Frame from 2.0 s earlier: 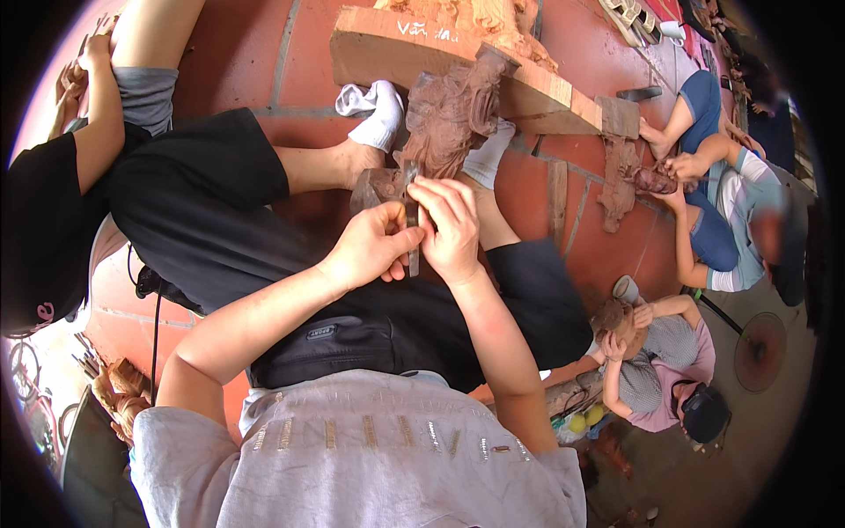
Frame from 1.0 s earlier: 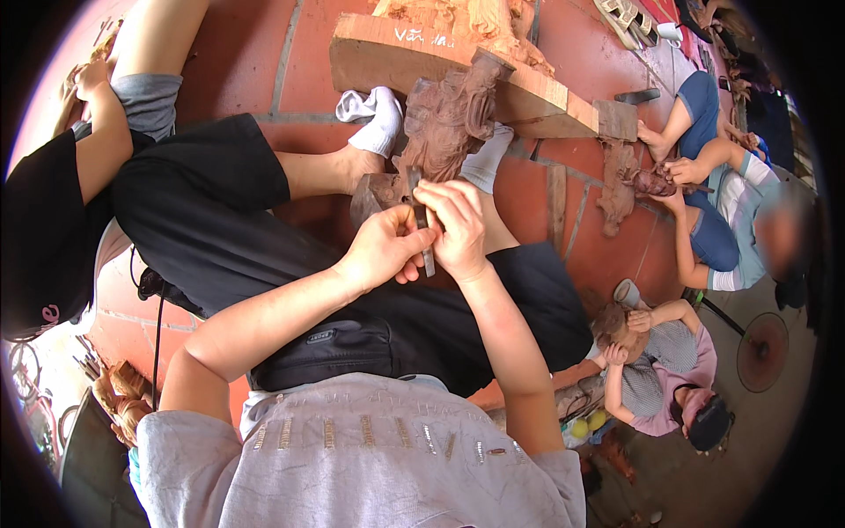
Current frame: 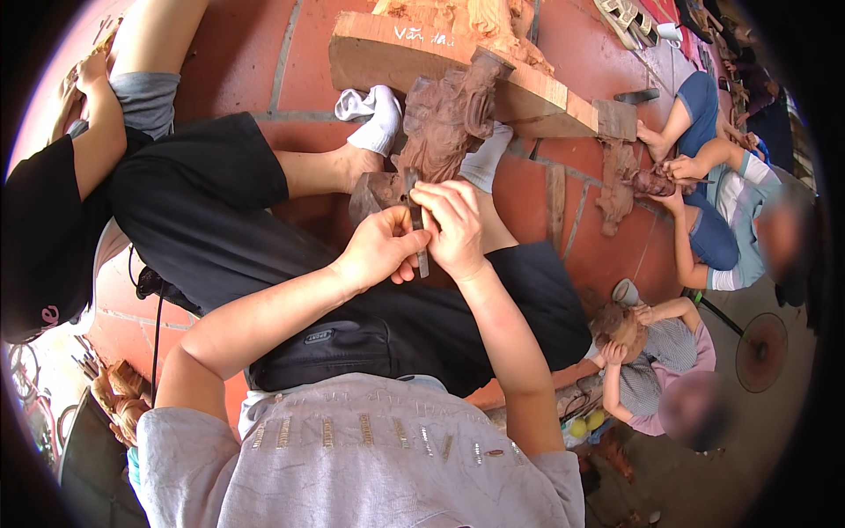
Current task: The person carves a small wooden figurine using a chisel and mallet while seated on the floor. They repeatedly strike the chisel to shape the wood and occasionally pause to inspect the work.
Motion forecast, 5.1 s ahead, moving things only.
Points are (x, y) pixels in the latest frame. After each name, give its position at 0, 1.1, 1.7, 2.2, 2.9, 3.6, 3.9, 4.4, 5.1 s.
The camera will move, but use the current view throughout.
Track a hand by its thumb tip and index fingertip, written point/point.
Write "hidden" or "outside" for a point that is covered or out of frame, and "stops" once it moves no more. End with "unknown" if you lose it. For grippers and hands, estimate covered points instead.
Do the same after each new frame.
flat metal chisel: (417, 222) (421, 221) (411, 233) (410, 236) (415, 235) (411, 238) (394, 242) (381, 232) (385, 239)
left hand: (429, 232)/(413, 239) (428, 222)/(416, 235) (416, 231)/(400, 243) (416, 233)/(400, 243) (423, 232)/(410, 244) (418, 234)/(403, 247) (397, 238)/(393, 250) (382, 224)/(386, 237) (382, 227)/(388, 240)
right hand: (424, 208)/(418, 193) (420, 215)/(419, 196) (424, 218)/(413, 203) (425, 220)/(415, 204) (428, 220)/(417, 203) (424, 223)/(415, 206) (413, 225)/(405, 206) (403, 215)/(402, 201) (405, 220)/(404, 205)

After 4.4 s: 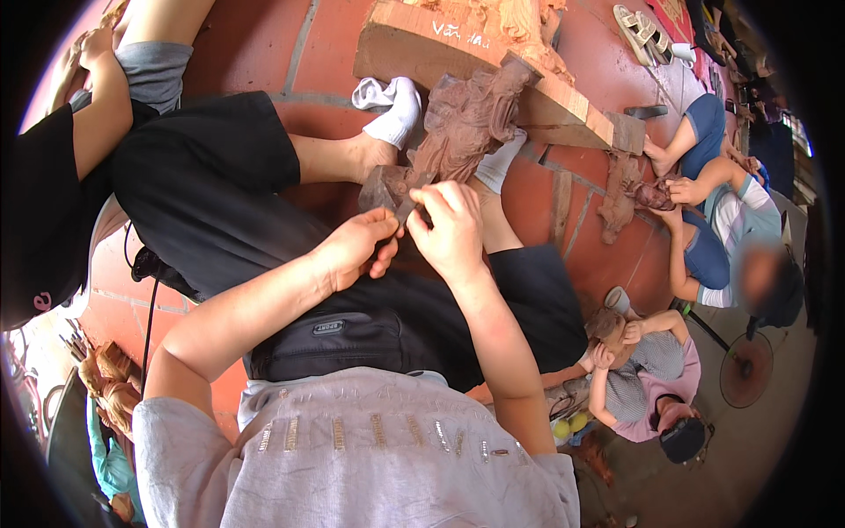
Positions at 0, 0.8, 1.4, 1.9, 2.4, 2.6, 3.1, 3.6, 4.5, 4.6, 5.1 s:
flat metal chisel: (395, 227) (398, 234) (397, 238) (402, 240) (403, 235) (420, 258) (497, 248) (525, 189) (546, 169) (554, 163) (550, 159)
left hand: (396, 219)/(399, 232) (396, 222)/(401, 236) (397, 227)/(406, 241) (403, 236)/(412, 252) (406, 226)/(414, 240) (416, 248)/(422, 267) (439, 250)/(427, 255) (428, 240)/(417, 254) stops
right hand: (417, 211)/(419, 198) (419, 217)/(421, 202) (419, 222)/(418, 205) (421, 231)/(416, 216) (423, 221)/(417, 206) (415, 238)/(417, 229) (479, 227)/(481, 209) (503, 152)/(506, 151) (515, 142)/(511, 142) stops

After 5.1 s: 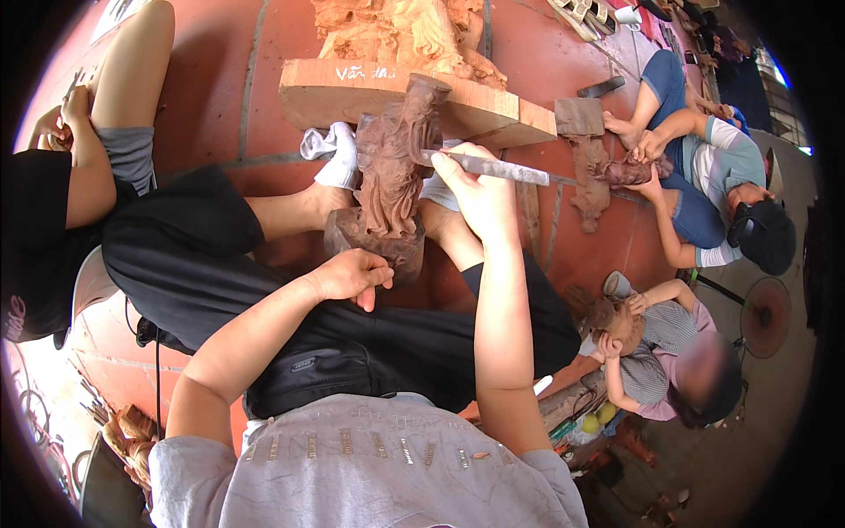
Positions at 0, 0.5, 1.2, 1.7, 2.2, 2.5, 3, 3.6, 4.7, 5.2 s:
flat metal chisel: (485, 166) (491, 165) (491, 163) (491, 157) (497, 149) (496, 155) (494, 171) (480, 203) (472, 199) (474, 199)
right hand: (441, 155)/(445, 166) (440, 158)/(445, 167) (446, 152)/(447, 161) (445, 155)/(447, 161) (446, 155)/(449, 163) (445, 158)/(446, 161) (444, 164)/(446, 164) stops

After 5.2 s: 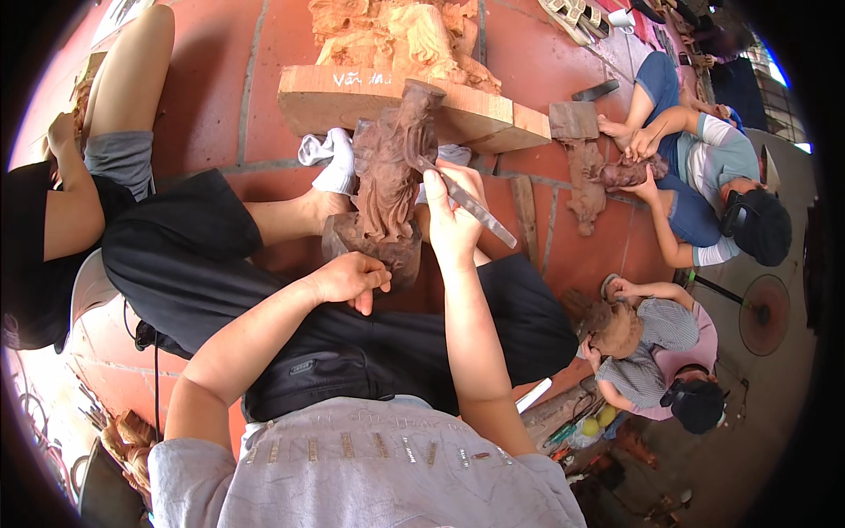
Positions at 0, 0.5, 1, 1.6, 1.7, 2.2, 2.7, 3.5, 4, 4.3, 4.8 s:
dark brown carved wooden figurine: (385, 182) (385, 182) (385, 182) (385, 182) (385, 182) (385, 182) (385, 182) (394, 200) (382, 196) (379, 191) (394, 209)
flat metal chisel: (469, 202) (479, 200) (471, 200) (472, 202) (475, 204) (481, 194) (472, 192) (477, 252) (458, 236) (451, 230) (444, 225)
left hand: (388, 273)/(384, 291) (388, 274)/(383, 292) (388, 274)/(382, 291) (388, 274)/(382, 291) (388, 274)/(383, 291) (387, 274)/(383, 292) (387, 274)/(382, 291) (367, 221)/(322, 167) (384, 187)/(321, 139) (386, 180)/(326, 130) (386, 206)/(371, 157)
right hand: (433, 172)/(437, 170) (433, 174)/(436, 173) (431, 174)/(436, 173) (433, 177)/(437, 171) (434, 176)/(438, 172) (439, 173)/(438, 171) (441, 173)/(440, 174) (456, 233)/(450, 234) (436, 218)/(426, 220) (427, 218)/(418, 220) (416, 227)/(406, 233)

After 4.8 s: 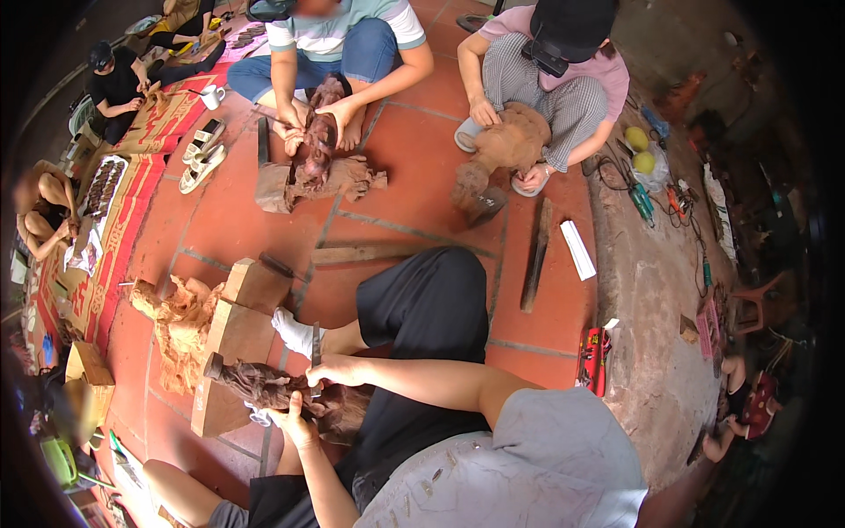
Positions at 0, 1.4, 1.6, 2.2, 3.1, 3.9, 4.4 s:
flat metal chisel: (316, 356) (335, 390) (338, 379) (267, 371) (247, 359) (251, 397) (248, 368)
left hand: (293, 395)/(265, 388) (278, 422)/(275, 404) (294, 408)/(264, 400) (309, 394)/(266, 398) (309, 396)/(267, 400) (305, 403)/(266, 407) (309, 398)/(268, 404)
right hand: (308, 381)/(313, 389) (327, 415)/(323, 417) (326, 399)/(323, 398) (269, 393)/(264, 387) (262, 391)/(259, 383) (263, 407)/(260, 398) (259, 394)/(252, 384)

